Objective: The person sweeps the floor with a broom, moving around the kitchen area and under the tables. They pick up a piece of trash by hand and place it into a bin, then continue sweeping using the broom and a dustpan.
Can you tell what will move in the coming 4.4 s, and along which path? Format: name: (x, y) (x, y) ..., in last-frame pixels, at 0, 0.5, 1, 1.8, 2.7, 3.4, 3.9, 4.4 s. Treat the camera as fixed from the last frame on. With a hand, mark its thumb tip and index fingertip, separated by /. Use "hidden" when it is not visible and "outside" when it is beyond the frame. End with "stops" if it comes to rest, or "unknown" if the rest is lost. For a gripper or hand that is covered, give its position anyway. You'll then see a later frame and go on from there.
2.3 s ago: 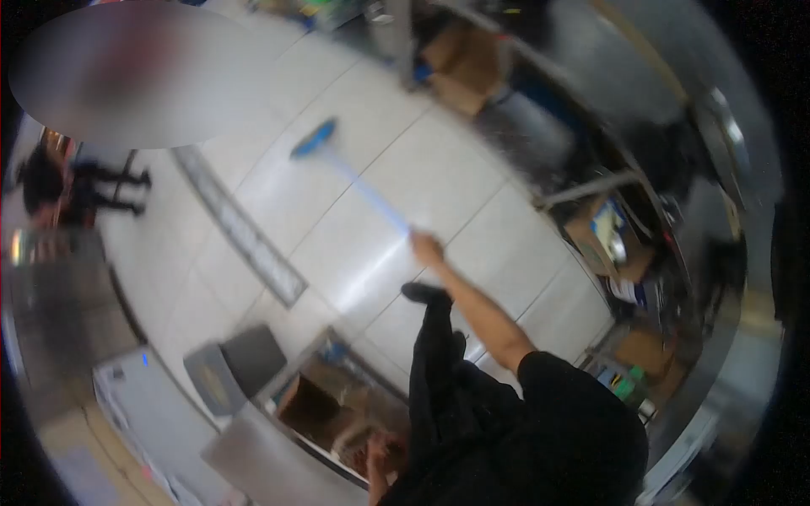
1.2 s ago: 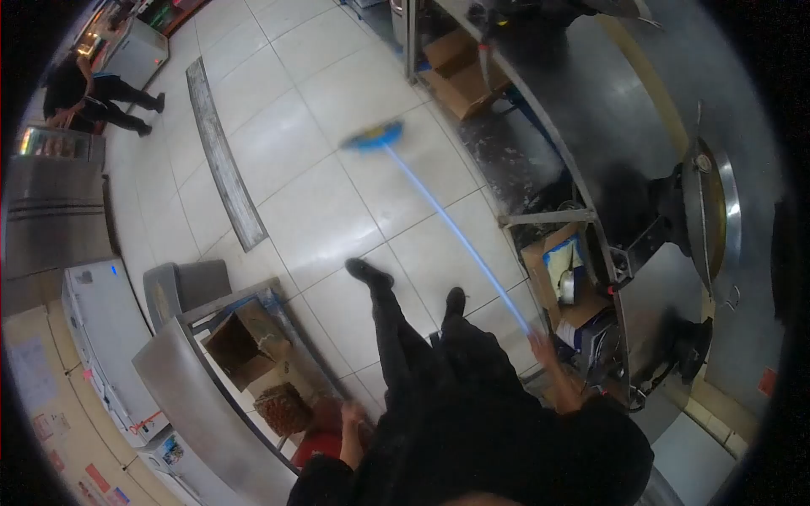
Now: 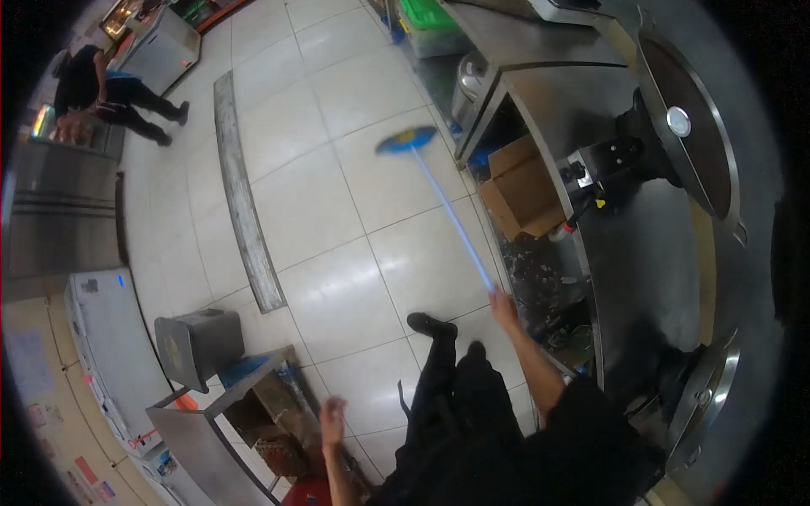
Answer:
blue broom: (445, 205) (454, 208) (372, 46) (370, 75) (337, 189) (281, 122) (243, 100) (228, 191)
left hand: (342, 404)/(344, 400) (362, 408)/(363, 406) (315, 202)/(317, 206) (288, 235)/(290, 237) (292, 389)/(298, 389) (169, 259)/(173, 261) (181, 284)/(186, 288) (139, 271)/(142, 274)
right hand: (497, 297)/(500, 293) (520, 306)/(521, 306) (413, 91)/(417, 94) (426, 135)/(431, 139) (393, 288)/(402, 285) (311, 187)/(324, 191) (259, 133)/(267, 143) (198, 242)/(202, 250)

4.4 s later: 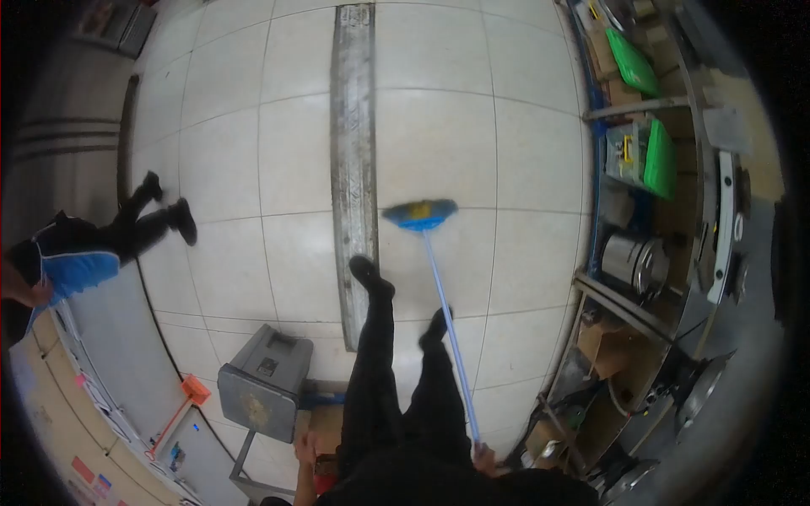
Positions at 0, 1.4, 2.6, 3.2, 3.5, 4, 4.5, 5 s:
blue broom: (448, 319) (485, 149) (608, 125) (632, 86) (642, 146) (648, 82) (619, 27) outside
left hand: (313, 431)/(312, 428) (338, 339)/(338, 339) (557, 297)/(549, 300) (622, 280)/(614, 281) (652, 223)/(644, 227) (645, 165)/(634, 170) outside (619, 28)/(616, 32)
right hand: (479, 440)/(481, 445) (485, 256)/(476, 272) (625, 228)/(621, 227) (647, 164)/(642, 167) (664, 220)/(661, 223) (675, 140)/(672, 147) (657, 86)/(656, 88) (621, 6)/(625, 23)

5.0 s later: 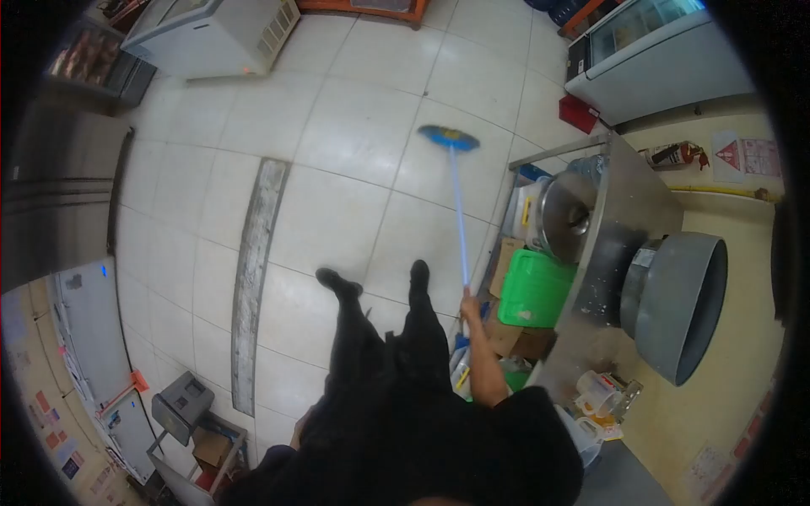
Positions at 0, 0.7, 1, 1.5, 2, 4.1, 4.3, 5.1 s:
blue broom: (459, 210) (352, 188) (324, 265) (296, 167) (260, 230) (51, 321) (56, 344) (87, 415)
left hand: (320, 396)/(322, 394) (190, 332)/(194, 332) (197, 393)/(198, 393) (141, 290)/(143, 288) (157, 330)/(161, 330) (94, 350)/(95, 349) (122, 363)/(126, 364) (121, 449)/(122, 449)
right hand: (463, 295)/(462, 311) (350, 264)/(357, 277) (310, 362)/(317, 367) (284, 250)/(289, 256) (247, 316)/(252, 317) (37, 315)/(39, 313) (42, 341)/(44, 339) (74, 415)/(72, 414)

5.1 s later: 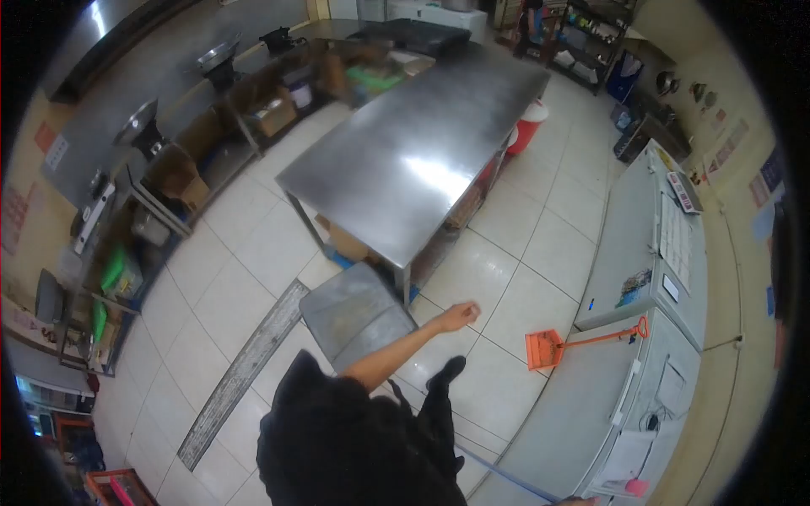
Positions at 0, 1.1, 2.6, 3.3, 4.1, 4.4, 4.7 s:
blue broom: (504, 474) (627, 115) (643, 80) (633, 60) (594, 36) (577, 21) (560, 13)
left hand: (472, 314)/(474, 313) (556, 104)/(555, 106) (596, 86)/(594, 89) (600, 58)/(600, 60) (573, 53)/(572, 55) (555, 36)/(554, 37) (534, 19)/(534, 20)
right hand: (593, 493)/(593, 498) (663, 121)/(661, 123) (652, 84)/(650, 84) (640, 62)/(639, 62) (599, 36)/(599, 36) (582, 18)/(582, 20) (566, 12)/(566, 13)

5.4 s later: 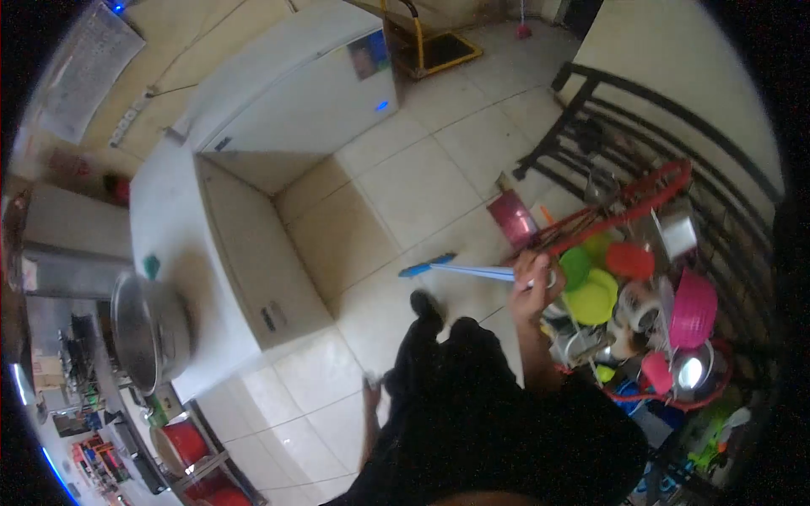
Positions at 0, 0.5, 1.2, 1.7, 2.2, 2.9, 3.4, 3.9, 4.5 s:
blue broom: (475, 271) (434, 91) (377, 101) (373, 137) (374, 179) (330, 210) (306, 231) (312, 244) (345, 352)
left hand: (380, 374)/(371, 369) (426, 128)/(432, 125) (385, 121)/(392, 121) (385, 159)/(387, 156) (376, 187)/(377, 185) (347, 220)/(347, 219) (322, 239)/(322, 234) (326, 252)/(323, 246) (362, 358)/(362, 355)
right hand: (540, 259)/(533, 274) (455, 35)/(453, 56) (411, 66)/(408, 66) (411, 103)/(407, 105) (406, 193)/(413, 200) (360, 197)/(369, 197) (318, 244)/(325, 244) (336, 275)/(346, 270) (362, 483)/(358, 463)

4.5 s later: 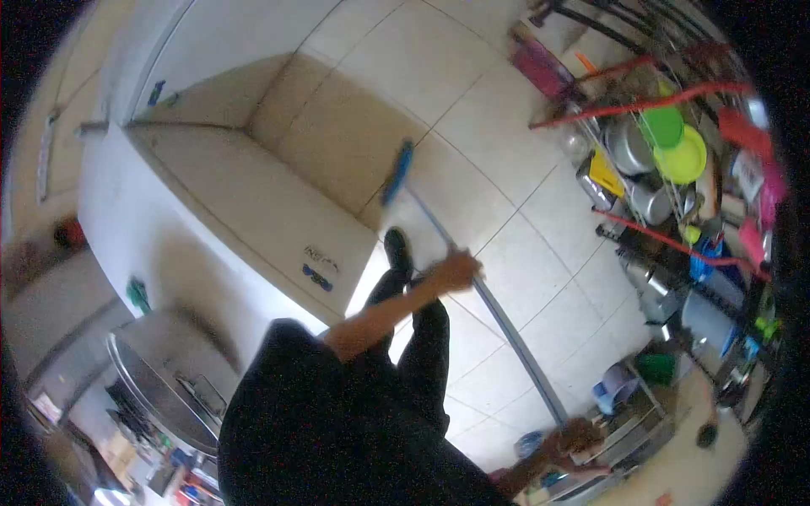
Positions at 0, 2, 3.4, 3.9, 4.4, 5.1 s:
blue broom: (476, 281) (485, 117) (599, 150) (574, 236) (581, 248) (607, 290)
left hand: (479, 275)/(475, 270) (468, 123)/(466, 116) (578, 174)/(574, 170) (533, 231)/(537, 229) (568, 247)/(565, 241) (582, 290)/(574, 279)
right hand: (600, 461)/(591, 441) (565, 198)/(559, 191) (720, 288)/(711, 280) (640, 321)/(627, 316) (622, 367)/(619, 372) (665, 424)/(660, 407)

